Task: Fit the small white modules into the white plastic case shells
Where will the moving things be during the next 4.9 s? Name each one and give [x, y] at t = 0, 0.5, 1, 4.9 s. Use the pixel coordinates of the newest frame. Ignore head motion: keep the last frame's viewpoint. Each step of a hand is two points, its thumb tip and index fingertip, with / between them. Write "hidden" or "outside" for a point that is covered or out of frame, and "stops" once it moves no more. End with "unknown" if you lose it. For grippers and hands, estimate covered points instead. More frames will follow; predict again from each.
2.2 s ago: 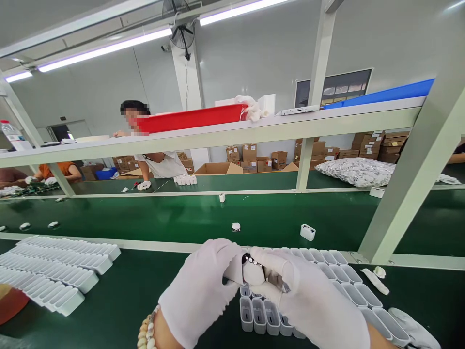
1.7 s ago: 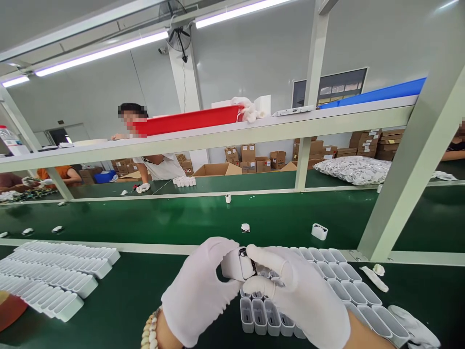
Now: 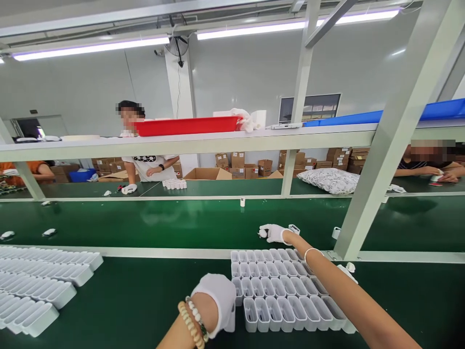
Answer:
white plastic case shell: [230, 318] [215, 284] [224, 255] [239, 241]
small white module: [262, 233] [263, 228] [243, 255] [239, 237]
white plastic case shell: [237, 290] [237, 290] [237, 290] [232, 299]
left hand: [238, 329]/[233, 316] [218, 294]/[217, 277] [224, 264]/[226, 255] [234, 312]/[226, 306]
right hand: [253, 221]/[254, 215] [258, 224]/[259, 225] [244, 266]/[238, 247] outside

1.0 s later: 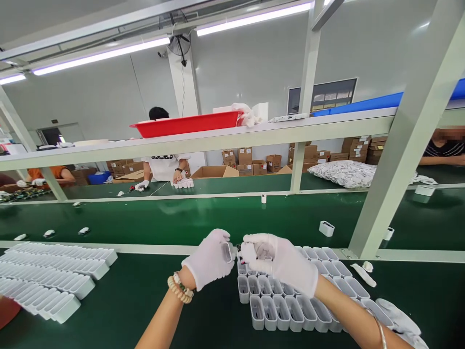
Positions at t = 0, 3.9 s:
white plastic case shell: [228, 252] [246, 238]
small white module: [247, 252] [246, 234]
left hand: [230, 261]/[232, 252] [241, 309]/[233, 302]
right hand: [248, 263]/[243, 244] outside

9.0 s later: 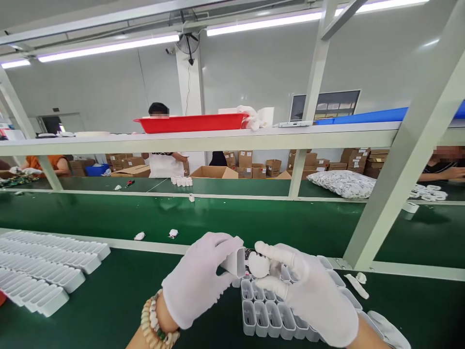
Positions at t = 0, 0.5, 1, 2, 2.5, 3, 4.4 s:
white plastic case shell: [234, 262] [234, 268] [237, 273] [245, 233] [302, 237] [394, 244] [394, 244]
small white module: [257, 264] [253, 272] [253, 275] [249, 228] [304, 233] [395, 240] [395, 240]
white plastic case shell: [236, 282] [236, 282] [236, 282] [236, 282] [236, 275] [214, 249] [232, 265]
small white module: [173, 233] [173, 233] [173, 233] [173, 233] [173, 233] [230, 237] [248, 272]
left hand: [223, 271]/[242, 248] [223, 274]/[242, 264] [227, 280]/[246, 266] [232, 260]/[229, 233] [237, 294]/[237, 290] [221, 259]/[215, 251] [221, 271]/[240, 255]
right hand: [260, 278]/[248, 261] [257, 288]/[253, 291] [255, 292]/[242, 268] [239, 232]/[240, 222] unknown

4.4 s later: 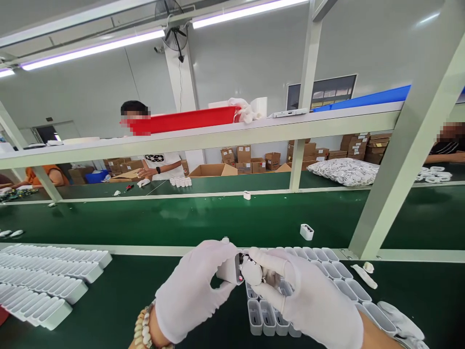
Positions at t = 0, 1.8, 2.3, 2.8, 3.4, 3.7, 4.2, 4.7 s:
white plastic case shell: [230, 269] [268, 212] hidden hidden [322, 233] stops
small white module: [251, 270] [269, 208] hidden hidden [323, 228] stops
white plastic case shell: [239, 257] [239, 257] [240, 258] [228, 243] [232, 274] [233, 277] [233, 282] [235, 280]
small white module: [176, 245] [176, 245] [176, 245] [265, 236] [259, 272] [257, 277] [258, 283] [250, 275]
left hand: [223, 273]/[240, 256] [233, 272]/[233, 238] [245, 270]/[244, 259] [232, 252]/[231, 242] [224, 276]/[240, 265] [224, 275]/[244, 264] [227, 280]/[246, 271] [236, 281]/[244, 267]
right hand: [258, 281]/[255, 290] [256, 212]/[258, 212] [275, 237]/[275, 231] [269, 227]/[272, 227] [259, 286]/[247, 260] [255, 294]/[245, 265] [261, 295]/[264, 302] [245, 303]/[245, 272]

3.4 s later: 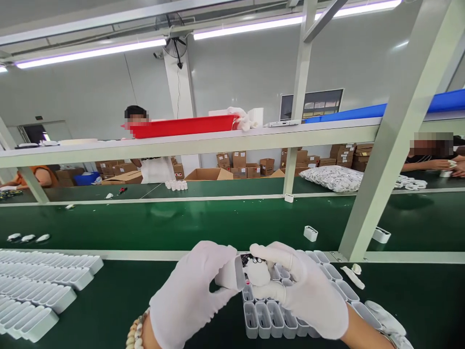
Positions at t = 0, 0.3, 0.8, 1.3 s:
left hand: [222, 278]/[238, 266] [222, 277]/[242, 265] [226, 281]/[244, 271] [234, 281]/[242, 268]
right hand: [256, 287]/[244, 261] [252, 295]/[243, 266] [257, 296]/[261, 302] [243, 303]/[243, 272]

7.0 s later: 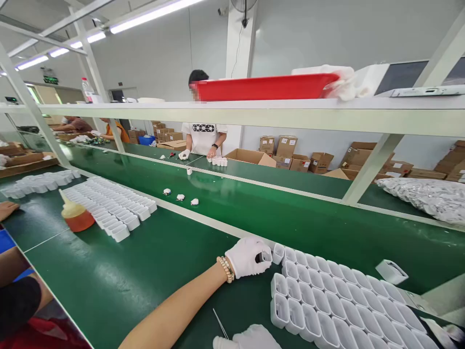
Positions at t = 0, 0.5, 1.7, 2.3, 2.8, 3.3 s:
white plastic case shell: [264, 256] [273, 261] hidden [260, 246] [260, 247] [261, 250]
small white module: [195, 202] [195, 202] [244, 200] [294, 255] stops

